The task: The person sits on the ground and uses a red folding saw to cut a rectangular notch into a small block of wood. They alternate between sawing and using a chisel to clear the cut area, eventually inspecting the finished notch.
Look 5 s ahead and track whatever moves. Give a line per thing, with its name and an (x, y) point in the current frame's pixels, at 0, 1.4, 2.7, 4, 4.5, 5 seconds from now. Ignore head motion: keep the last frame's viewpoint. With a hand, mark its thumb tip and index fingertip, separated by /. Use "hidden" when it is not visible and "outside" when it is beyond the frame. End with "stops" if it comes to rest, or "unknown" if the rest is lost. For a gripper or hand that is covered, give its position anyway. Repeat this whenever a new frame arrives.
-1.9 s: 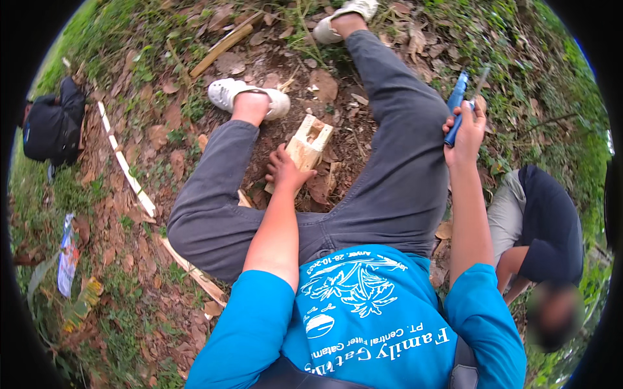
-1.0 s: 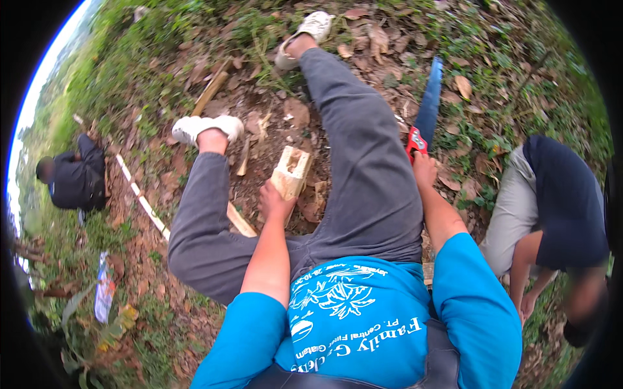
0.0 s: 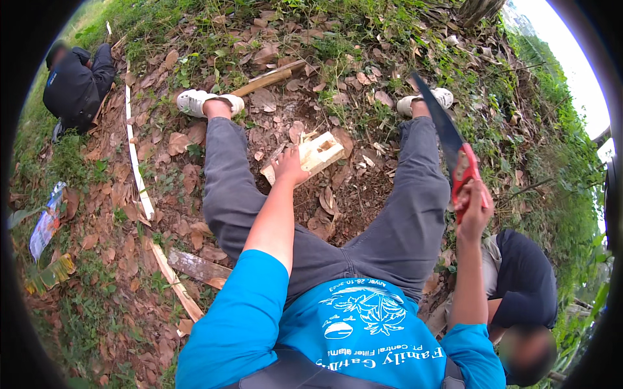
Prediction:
red-handled saw: (454, 148) (349, 182) (352, 174) (342, 172) (342, 167) (346, 175)
right hand: (476, 182)/(465, 187) (370, 207)/(377, 224) (367, 195)/(377, 212) (354, 202)/(361, 213) (358, 188)/(365, 202) (362, 198)/(367, 213)

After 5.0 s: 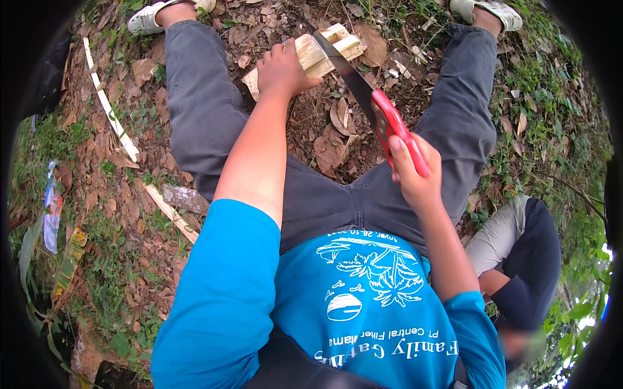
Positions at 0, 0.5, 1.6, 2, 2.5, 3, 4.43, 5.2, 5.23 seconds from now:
red-handled saw: (370, 97) (378, 112) (366, 95) (374, 120) (362, 99) (356, 83) (353, 87) (497, 113) (512, 120)
right hand: (390, 140)/(395, 161) (402, 158)/(403, 170) (387, 138)/(397, 157) (390, 166)/(403, 182) (378, 149)/(393, 163) (372, 134)/(388, 151) (362, 134)/(377, 147) (509, 173)/(497, 183) (522, 177)/(510, 185)

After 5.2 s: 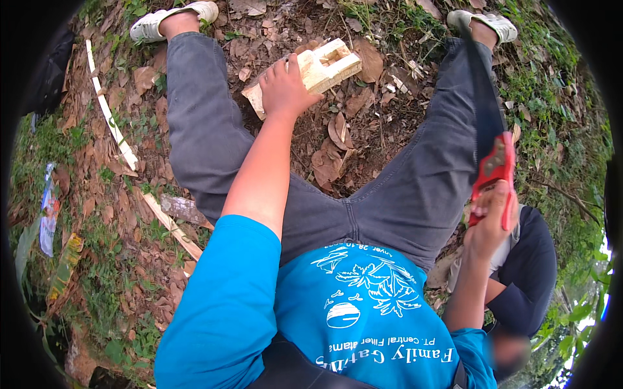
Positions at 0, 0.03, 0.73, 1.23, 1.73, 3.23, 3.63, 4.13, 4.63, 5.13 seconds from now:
red-handled saw: (490, 126) (505, 133) (445, 123) (445, 125) (443, 122) (440, 120) (422, 139) (376, 141) (380, 147) (373, 124)
left hand: (319, 94)/(292, 55) (320, 95)/(292, 56) (325, 68)/(317, 60) (323, 65)/(316, 60) (331, 67)/(323, 58) (331, 75)/(327, 50) (315, 103)/(294, 65) (316, 98)/(295, 62) (316, 95)/(291, 58) (315, 96)/(291, 58)
right hand: (502, 184)/(490, 195) (515, 187)/(503, 196) (487, 182)/(473, 192) (481, 175)/(469, 186) (481, 173)/(469, 186) (480, 173)/(468, 185) (437, 205)/(427, 211) (393, 195)/(405, 217) (403, 208)/(417, 228) (398, 177)/(413, 198)

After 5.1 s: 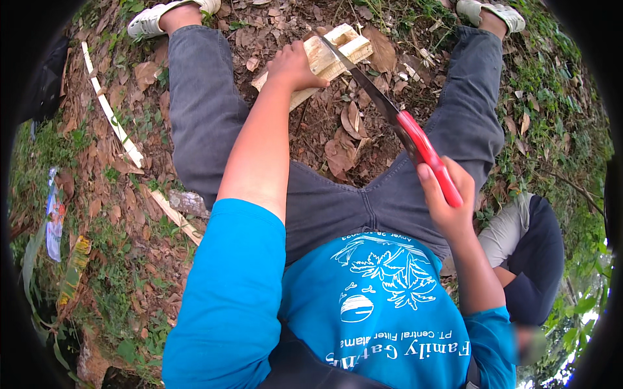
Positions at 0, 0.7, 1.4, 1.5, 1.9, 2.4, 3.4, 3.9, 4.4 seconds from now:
red-handled saw: (391, 114) (370, 82) (427, 140) (441, 134) (394, 111) (393, 111) (527, 143) (475, 157) (472, 155)
left hand: (325, 85)/(298, 47) (327, 87)/(300, 48) (321, 82)/(293, 45) (319, 82)/(292, 45) (323, 83)/(297, 47) (322, 83)/(294, 48) (328, 90)/(305, 57) (291, 112)/(269, 78) (299, 79)/(303, 1)
right hand: (418, 167)/(432, 188) (391, 125)/(403, 145) (455, 200)/(456, 218) (460, 205)/(461, 223) (419, 162)/(432, 188) (418, 157)/(423, 173) (537, 203)/(524, 205) (467, 196)/(460, 190) (462, 173)/(463, 164)

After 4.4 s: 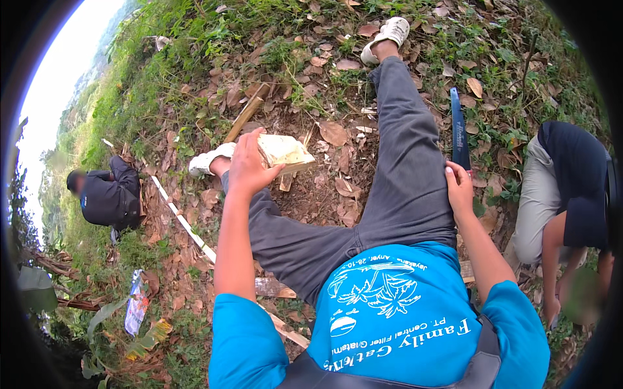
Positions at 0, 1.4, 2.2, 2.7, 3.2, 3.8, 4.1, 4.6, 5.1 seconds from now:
notched wooden block: (279, 154) (316, 156) (133, 100) (122, 119) (124, 154) (227, 104) (287, 22) (265, 39) (251, 56)
left hand: (279, 165)/(258, 129) (320, 162)/(303, 137) (173, 162)/(124, 195) (150, 150)/(114, 159) (150, 167)/(116, 183) (234, 128)/(233, 105) (244, 73)/(182, 52) (245, 87)/(217, 68) (215, 104)/(160, 80)
right hand: (447, 168)/(446, 162) (412, 175)/(413, 165) (415, 178)/(414, 173) (431, 173)/(431, 171) (444, 126)/(441, 123) (258, 110)/(213, 63) (277, 31)/(293, 8) outside/(298, 6) (300, 10)/(300, 10)

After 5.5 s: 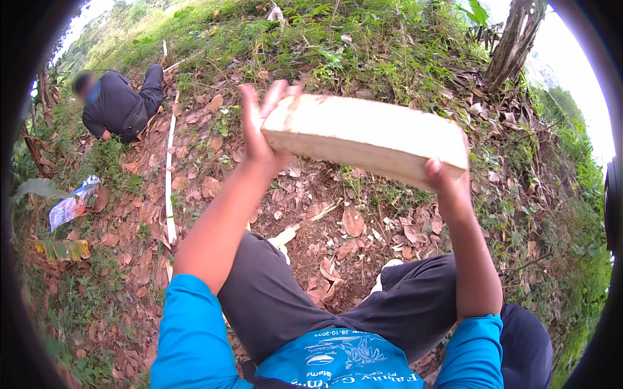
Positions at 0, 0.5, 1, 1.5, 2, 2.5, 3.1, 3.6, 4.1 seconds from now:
notched wooden block: (368, 136) (393, 128) (391, 128) (355, 145) (376, 146) (386, 142) (381, 139) (402, 155) (435, 197)
left hand: (234, 89)/(279, 84) (220, 84)/(254, 81) (216, 84)/(261, 78) (244, 86)/(292, 85) (309, 119)/(319, 120) (338, 148)/(332, 136) (321, 156)/(319, 126) (327, 163)/(328, 132) (258, 217)/(274, 151)
right hand: (433, 159)/(443, 128) (452, 155)/(461, 123) (453, 151)/(458, 124) (414, 166)/(430, 125) (467, 138)/(429, 142) (456, 141)/(448, 122) (450, 150)/(444, 127) (463, 141)/(450, 140) (439, 189)/(459, 172)

